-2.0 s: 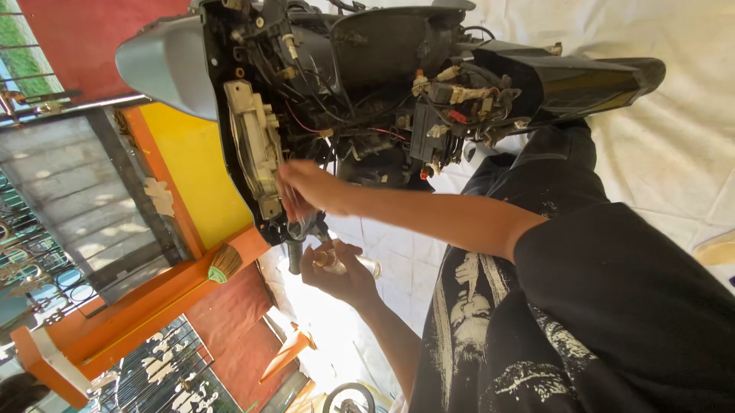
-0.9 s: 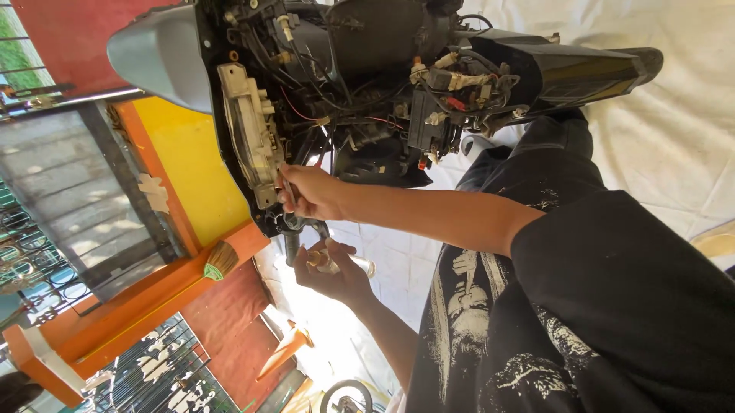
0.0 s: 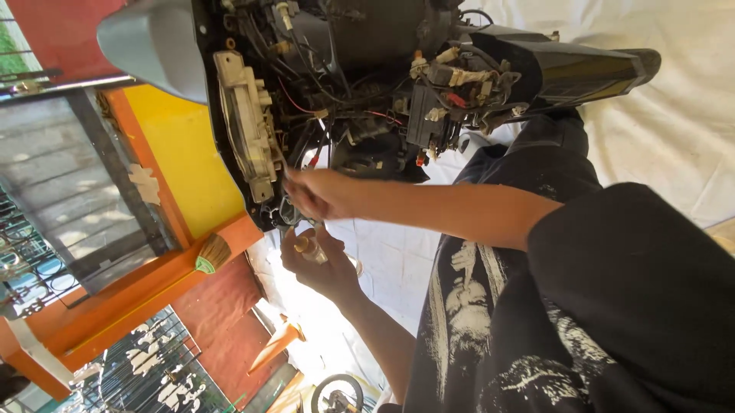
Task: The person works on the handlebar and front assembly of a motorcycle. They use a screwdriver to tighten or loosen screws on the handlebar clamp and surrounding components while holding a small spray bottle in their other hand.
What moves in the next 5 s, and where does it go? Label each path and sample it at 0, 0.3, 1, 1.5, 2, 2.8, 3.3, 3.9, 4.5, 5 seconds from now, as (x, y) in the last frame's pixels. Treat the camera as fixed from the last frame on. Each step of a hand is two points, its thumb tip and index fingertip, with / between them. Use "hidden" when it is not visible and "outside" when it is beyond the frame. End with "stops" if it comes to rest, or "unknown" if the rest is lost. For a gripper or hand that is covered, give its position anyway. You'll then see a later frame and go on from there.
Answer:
small clear spray bottle with gold nozzle: (317, 251) (332, 193) (317, 174) (338, 225) (339, 249) (336, 250) (327, 256) (341, 243) (345, 231) (352, 253)
gray and white toothbrush-like tool: (284, 166) (362, 136) (367, 138) (312, 148) (313, 128) (297, 77) (270, 84) (289, 95) (343, 109) (388, 122)
left hand: (318, 229)/(287, 233) (334, 170)/(310, 163) (312, 152)/(289, 154) (315, 204)/(286, 213) (316, 227)/(292, 237) (318, 230)/(296, 240) (311, 237)/(290, 247) (340, 220)/(327, 227) (359, 212)/(334, 218) (367, 235)/(349, 240)
right hand: (286, 171)/(290, 190) (364, 139)/(361, 154) (371, 140)/(369, 155) (304, 139)/(300, 153) (323, 134)/(328, 143) (299, 55)/(311, 56) (269, 56)/(283, 63) (286, 57)/(299, 69) (329, 94)/(340, 87) (383, 118)/(401, 106)

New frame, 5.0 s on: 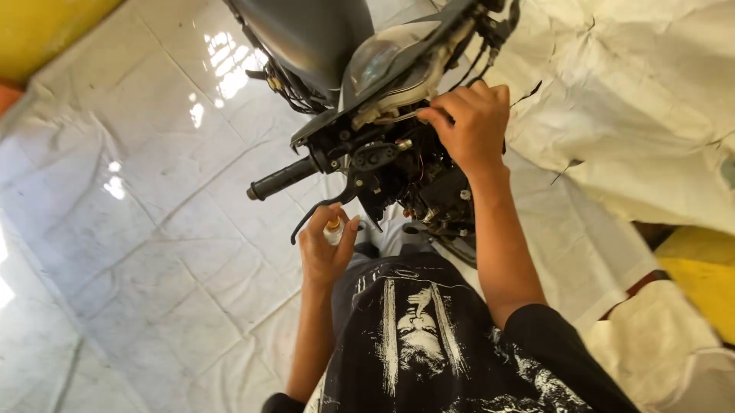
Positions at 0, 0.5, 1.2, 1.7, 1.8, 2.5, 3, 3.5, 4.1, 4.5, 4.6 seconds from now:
small clear spray bottle with gold nozzle: (334, 231) (329, 246) (328, 249) (318, 253) (318, 251) (330, 234) (305, 173) (326, 164) (346, 152) (354, 226) (353, 229)
gray and white toothbrush-like tool: (413, 115) (432, 143) (417, 142) (433, 114) (433, 109) (403, 83) (412, 173) (409, 147) (355, 79) (343, 82) (340, 88)
left hand: (357, 216)/(337, 214) (356, 237)/(336, 224) (350, 245)/(339, 228) (343, 249)/(328, 232) (343, 247)/(327, 229) (354, 221)/(325, 206) (314, 147)/(285, 143) (334, 140)/(309, 134) (362, 132)/(341, 117) (350, 208)/(322, 207) (344, 215)/(316, 215)
right hand: (412, 109)/(433, 107) (425, 143)/(455, 138) (410, 137)/(437, 134) (429, 104)/(454, 105) (428, 100)/(453, 99) (415, 86)/(424, 89) (418, 179)/(418, 188) (417, 164)/(404, 169) (363, 97)/(354, 104) (345, 105)/(339, 114) (343, 108)/(337, 116)

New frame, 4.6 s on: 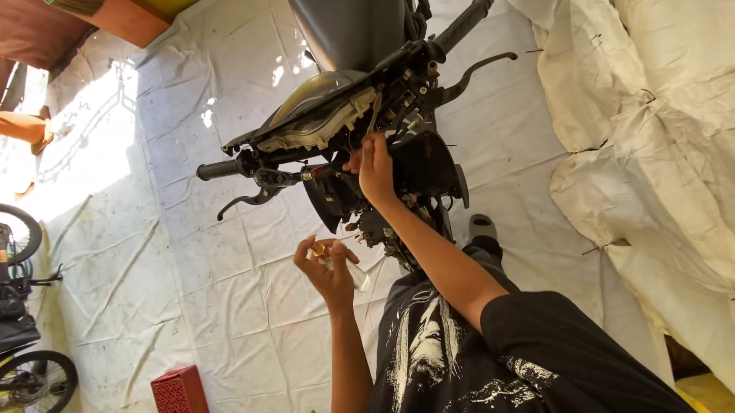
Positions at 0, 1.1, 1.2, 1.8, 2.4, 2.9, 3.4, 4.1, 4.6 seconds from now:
small clear spray bottle with gold nozzle: (340, 262) (352, 262) (352, 265) (344, 266) (340, 264) (370, 236) (377, 214) (376, 215) (370, 219)
gray and white toothbrush-like tool: (373, 122) (351, 140) (350, 145) (356, 151) (356, 167) (425, 164) (446, 205) (405, 199) (401, 186)
left hand: (336, 246)/(311, 237) (355, 248)/(332, 237) (352, 251)/(329, 241) (332, 251)/(306, 248) (331, 245)/(306, 240) (380, 220)/(361, 207) (382, 199)/(370, 187) (379, 200)/(366, 191) (373, 205)/(358, 197)
right hand: (369, 141)/(361, 145) (350, 150)/(343, 157) (346, 160)/(339, 166) (350, 168)/(347, 170) (359, 178)/(353, 188) (434, 173)/(429, 183) (457, 214)/(451, 223) (411, 202)/(417, 201) (414, 192)/(414, 187)

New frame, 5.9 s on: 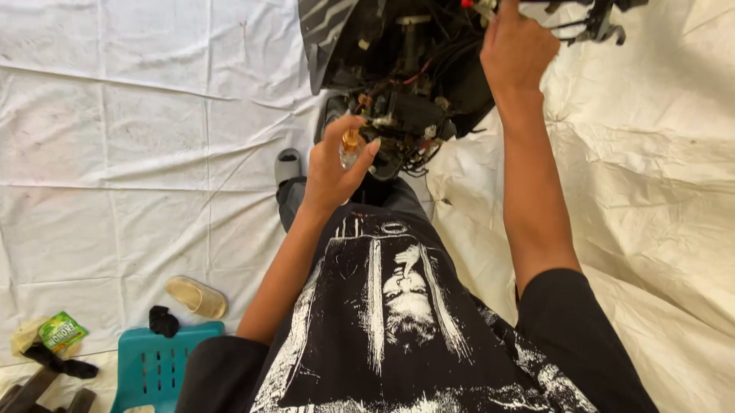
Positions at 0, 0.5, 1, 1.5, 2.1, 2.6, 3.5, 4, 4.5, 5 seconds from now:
small clear spray bottle with gold nozzle: (349, 155) (364, 156) (376, 148) (358, 145) (355, 145) (367, 144) (425, 133) (413, 128) (431, 80) (454, 39)
gray and white toothbrush-like tool: (487, 11) hidden hidden hidden hidden hidden outside outside (486, 26) (481, 1)
left hand: (374, 148)/(357, 121) (390, 146)/(374, 117) (404, 142)/(389, 112) (389, 136)/(366, 110) (380, 130)/(359, 103) (391, 123)/(372, 94) (441, 109)/(423, 78) (433, 115)/(420, 86) (454, 77)/(444, 50) (466, 38)/(464, 13)
right hand: (500, 16)/outside (484, 47)/(489, 47) (483, 81)/(488, 84) (496, 93)/(501, 100) (494, 25)/(499, 37) (519, 8)/(527, 13) outside outside (497, 20)/(510, 24) (482, 19)/(493, 12)

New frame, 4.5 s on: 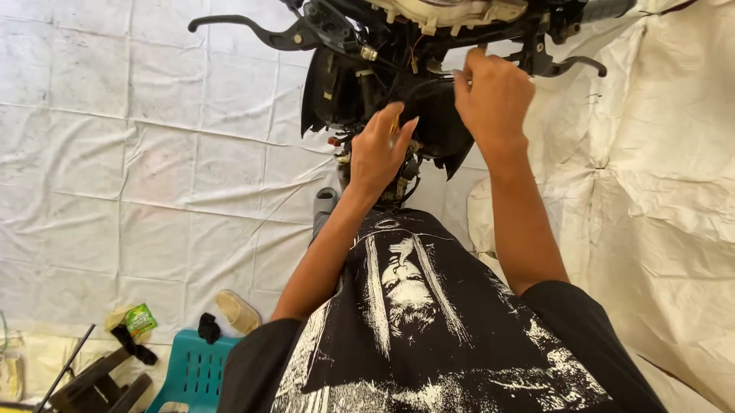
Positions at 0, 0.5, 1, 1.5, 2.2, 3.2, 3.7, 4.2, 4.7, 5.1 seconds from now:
small clear spray bottle with gold nozzle: (394, 132) (416, 95) (407, 114) (336, 200) (329, 197) (359, 193) (351, 187) (347, 201) (343, 209) (354, 209)
gray and white toothbrush-like tool: (451, 79) (445, 59) (448, 46) (437, 76) (423, 79) (439, 72) (448, 66) (437, 42) (433, 55) (421, 53)
left hand: (417, 128)/(401, 106) (429, 93)/(421, 73) (423, 122)/(411, 95) (354, 182)/(339, 167) (350, 187)/(331, 167) (377, 175)/(361, 154) (363, 165)/(343, 145) (350, 165)/(331, 146) (347, 177)/(328, 158) (360, 178)/(343, 160)
right hand: (462, 73)/(473, 74) (451, 74)/(459, 66) (443, 64)/(444, 57) (437, 86)/(441, 83) (429, 86)/(428, 85) (431, 90)/(431, 95) (436, 83)/(438, 88) (421, 49)/(424, 56) (417, 54)/(416, 61) (405, 55)/(415, 59)

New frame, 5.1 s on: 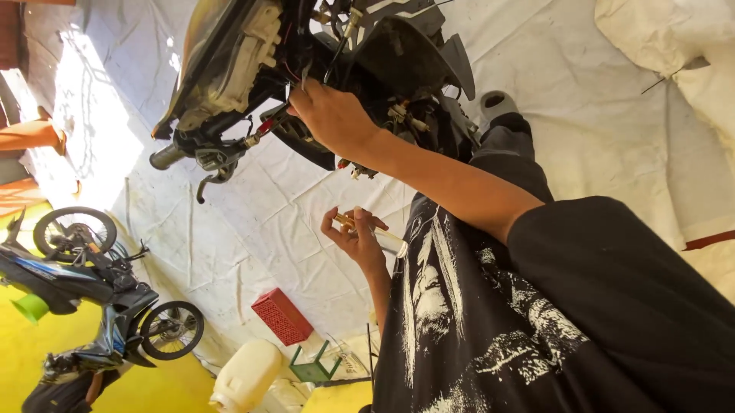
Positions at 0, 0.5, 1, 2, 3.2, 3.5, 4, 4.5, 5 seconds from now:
small clear spray bottle with gold nozzle: (372, 234) (378, 233) (375, 244) (336, 154) (339, 267) (321, 257) (327, 258) (326, 259) (336, 264)
gray and white toothbrush-like tool: (303, 83) (306, 88) (299, 95) (305, 87) (255, 125) (266, 125) (263, 91) (281, 96) (350, 119)
left hand: (358, 210)/(337, 208) (361, 217)/(338, 213) (360, 223)/(339, 220) (348, 131)/(321, 130) (332, 249)/(320, 250) (322, 246)/(306, 247) (331, 252)/(318, 248) (329, 250)/(314, 246) (323, 255)/(305, 240)
right hand: (294, 102)/(304, 92) (294, 113)/(305, 110) (283, 123)/(294, 119) (309, 84)/(312, 80) (251, 120)/(259, 119) (258, 120)/(263, 116) (262, 88)/(265, 80) (283, 92)/(289, 88) (375, 145)/(356, 125)

